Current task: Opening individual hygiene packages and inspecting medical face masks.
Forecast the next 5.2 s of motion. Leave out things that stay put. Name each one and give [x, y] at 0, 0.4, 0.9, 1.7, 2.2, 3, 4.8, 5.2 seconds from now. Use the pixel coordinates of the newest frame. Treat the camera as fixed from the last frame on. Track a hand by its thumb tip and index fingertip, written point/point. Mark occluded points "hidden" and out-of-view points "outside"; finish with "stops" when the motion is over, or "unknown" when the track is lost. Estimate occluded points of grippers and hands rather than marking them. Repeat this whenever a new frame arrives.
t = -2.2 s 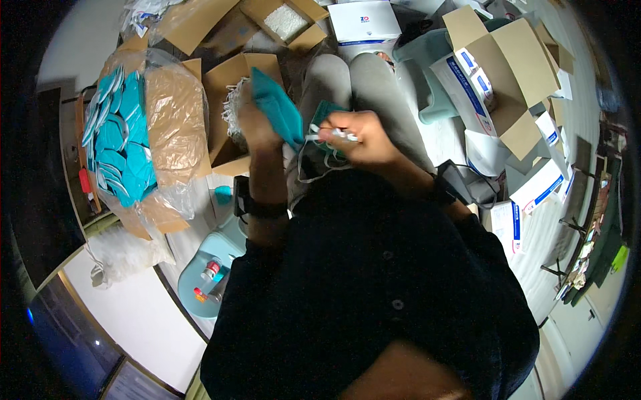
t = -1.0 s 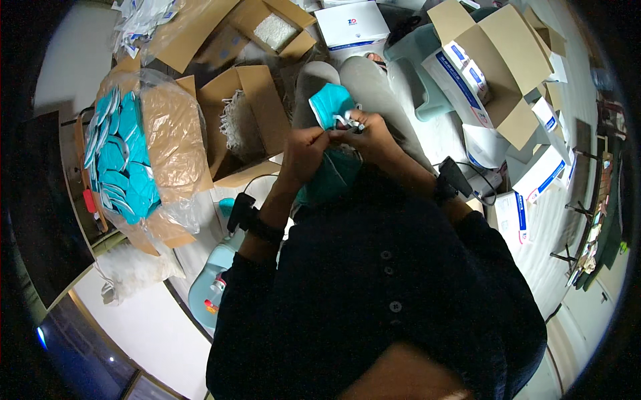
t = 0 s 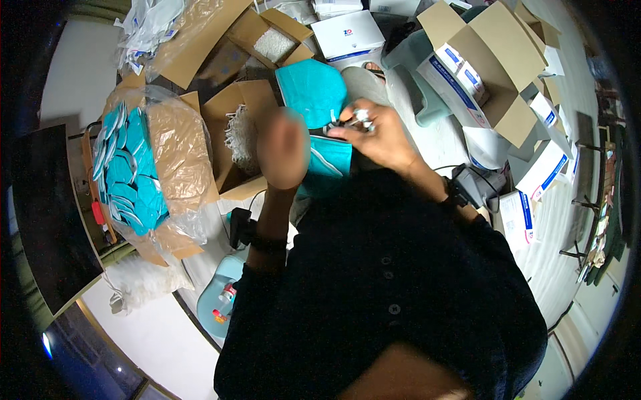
teal folded face mask: [325, 165] [340, 170] [295, 187] [328, 179] [328, 168] [297, 169] hidden hidden
teal folded face mask: [311, 92] [310, 104] [335, 121] [335, 117] [322, 103] [274, 118] hidden hidden
bunch of white elastic straps: [361, 120] [357, 112] [378, 113] [356, 116] [347, 122] [341, 147] hidden hidden
left hand: [300, 118]/[298, 133] [308, 125]/[311, 133] [287, 131]/[313, 153] [323, 133]/[320, 134] [311, 126]/[310, 129] [259, 139]/[260, 138] [147, 188]/[148, 195] [151, 183]/[145, 187]
right hand: [338, 126]/[349, 119] [351, 114]/[355, 108] [349, 121]/[346, 100] [358, 110]/[358, 100] [330, 129]/[331, 137] [331, 154]/[334, 161] [379, 134]/[374, 122] [474, 81]/[472, 85]

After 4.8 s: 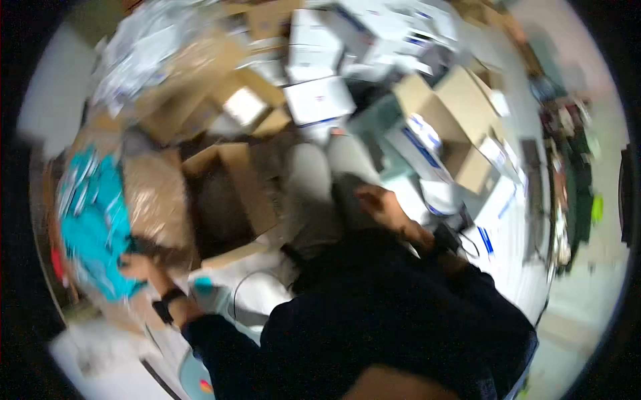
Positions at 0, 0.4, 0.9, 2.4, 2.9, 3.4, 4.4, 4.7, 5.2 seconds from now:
white printed mask pouch: [430, 137] [430, 137] [430, 137] [408, 136] [438, 125] [442, 141] [394, 203] [393, 140] [393, 208]
white printed mask pouch: hidden hidden hidden hidden [442, 138] [443, 128] [327, 205] [331, 190] [339, 229]
left hand: [113, 256]/[112, 264] [116, 250]/[108, 253] [214, 250]/[208, 245] [273, 214]/[271, 210] [285, 198]/[281, 194] [388, 117]/[386, 115] [377, 167]/[366, 166] [387, 161]/[381, 161] [375, 181]/[369, 173]
right hand: [363, 202]/[358, 191] [432, 141]/[430, 144] [411, 141]/[412, 149] [410, 143]/[409, 146] [442, 125]/[444, 126] [447, 125]/[442, 118] [376, 154]/[381, 157] [363, 127]/[369, 132] [372, 135]/[364, 138]

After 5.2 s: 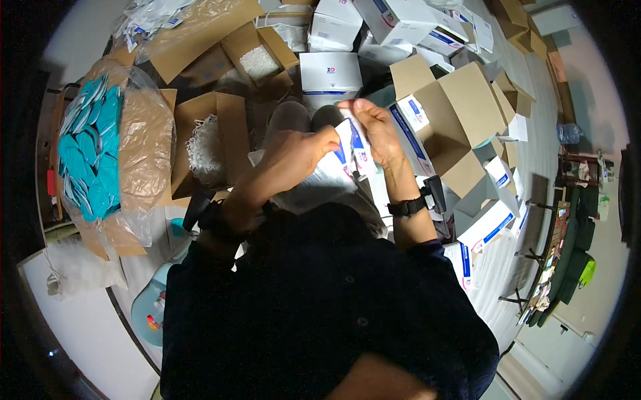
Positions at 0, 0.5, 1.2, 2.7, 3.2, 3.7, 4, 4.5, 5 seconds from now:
white printed mask pouch: [329, 170] [320, 183] [302, 132] [317, 136] [328, 147] [309, 150] [287, 117] [230, 9] hidden
white printed mask pouch: [285, 185] [265, 168] [275, 90] [338, 104] [325, 117] [291, 113] [286, 89] [261, 9] hidden
teal folded face mask: hidden hidden hidden [246, 183] [267, 188] [250, 195] [212, 181] [207, 214] [199, 173]
teal folded face mask: hidden hidden hidden hidden [316, 143] [276, 146] [213, 128] [215, 166] [212, 113]
left hand: [335, 148]/[333, 139] [330, 153]/[321, 149] [258, 103]/[262, 101] [268, 130]/[266, 127] [295, 145]/[295, 134] [275, 150]/[276, 132] [206, 136]/[202, 126] [205, 173]/[201, 170] [193, 128]/[198, 131]
right hand: [353, 106]/[345, 108] [328, 132]/[335, 138] [375, 129]/[347, 119] [344, 147]/[351, 133] [340, 148]/[346, 133] [317, 147]/[322, 131] [313, 103]/[321, 96] outside [230, 7]/[228, 23]

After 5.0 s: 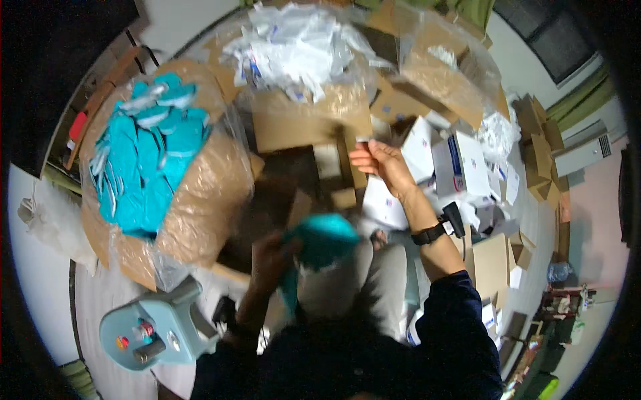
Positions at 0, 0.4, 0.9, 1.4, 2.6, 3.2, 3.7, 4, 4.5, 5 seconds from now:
teal folded face mask: [289, 285] [338, 269] [366, 300] [352, 321] [323, 320] [360, 296] [413, 277] [414, 271] [422, 272] [417, 303]
teal folded face mask: [324, 240] [390, 213] [417, 241] [428, 271] [402, 324] hidden hidden hidden hidden [406, 295]
left hand: [299, 243]/[297, 243] [356, 228]/[353, 213] [405, 273]/[405, 265] [410, 301]/[408, 311] [375, 307]/[366, 316] [364, 263]/[370, 269] [369, 256]/[372, 268] [393, 274]/[389, 283] [395, 298]/[388, 310] [388, 283]/[383, 305]
right hand: [373, 139]/[357, 147] [402, 214]/[402, 217] [431, 235]/[428, 240] [429, 257]/[431, 253] [422, 285]/[419, 289] [401, 310]/[397, 301] [433, 283]/[425, 283] [435, 278]/[426, 282] [437, 273]/[435, 284] [434, 273]/[424, 271]

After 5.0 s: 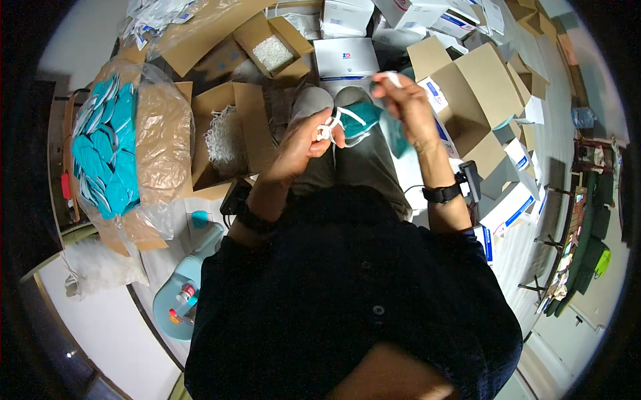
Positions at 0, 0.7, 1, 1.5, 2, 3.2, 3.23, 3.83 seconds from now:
teal folded face mask: [395, 132] [384, 112] [415, 95] [341, 147] [337, 151] [326, 142] [324, 141] [334, 151]
teal folded face mask: [359, 118] [360, 106] [362, 141] [330, 156] [329, 160] hidden hidden hidden
left hand: [327, 111]/[337, 140] [331, 141]/[328, 160] [319, 145]/[329, 151] [272, 116]/[279, 115] [247, 64]/[254, 56] [287, 138]/[293, 145] [283, 136]/[288, 144] [197, 22]/[197, 22]
right hand: [385, 81]/[374, 85] [390, 78]/[395, 84] [360, 91]/[362, 96] [338, 115]/[339, 130] [317, 127]/[326, 141] [313, 177]/[305, 160] [313, 176]/[306, 159] [356, 113]/[355, 108]

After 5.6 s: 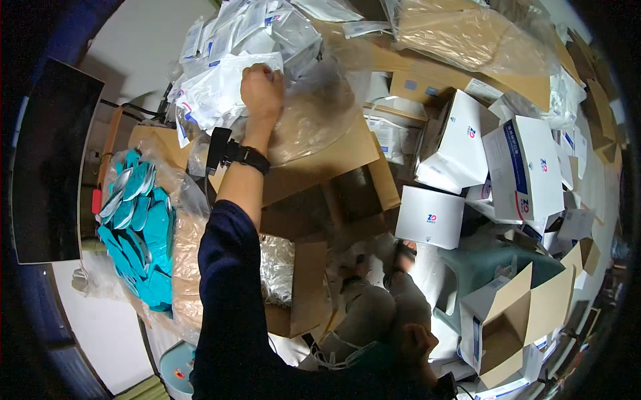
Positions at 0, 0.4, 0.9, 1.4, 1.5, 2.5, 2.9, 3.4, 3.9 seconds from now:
white printed mask pouch: [245, 75] [234, 81] [243, 84] [243, 84] [245, 83] [283, 68] [330, 141] [339, 107] hidden
left hand: [278, 72]/[269, 73] [279, 75]/[274, 77] [323, 175]/[322, 168] [237, 102]/[229, 105] [241, 102]/[232, 105] [274, 106]/[278, 107] [358, 179]/[360, 173] [327, 152]/[329, 150] [340, 181]/[335, 171]

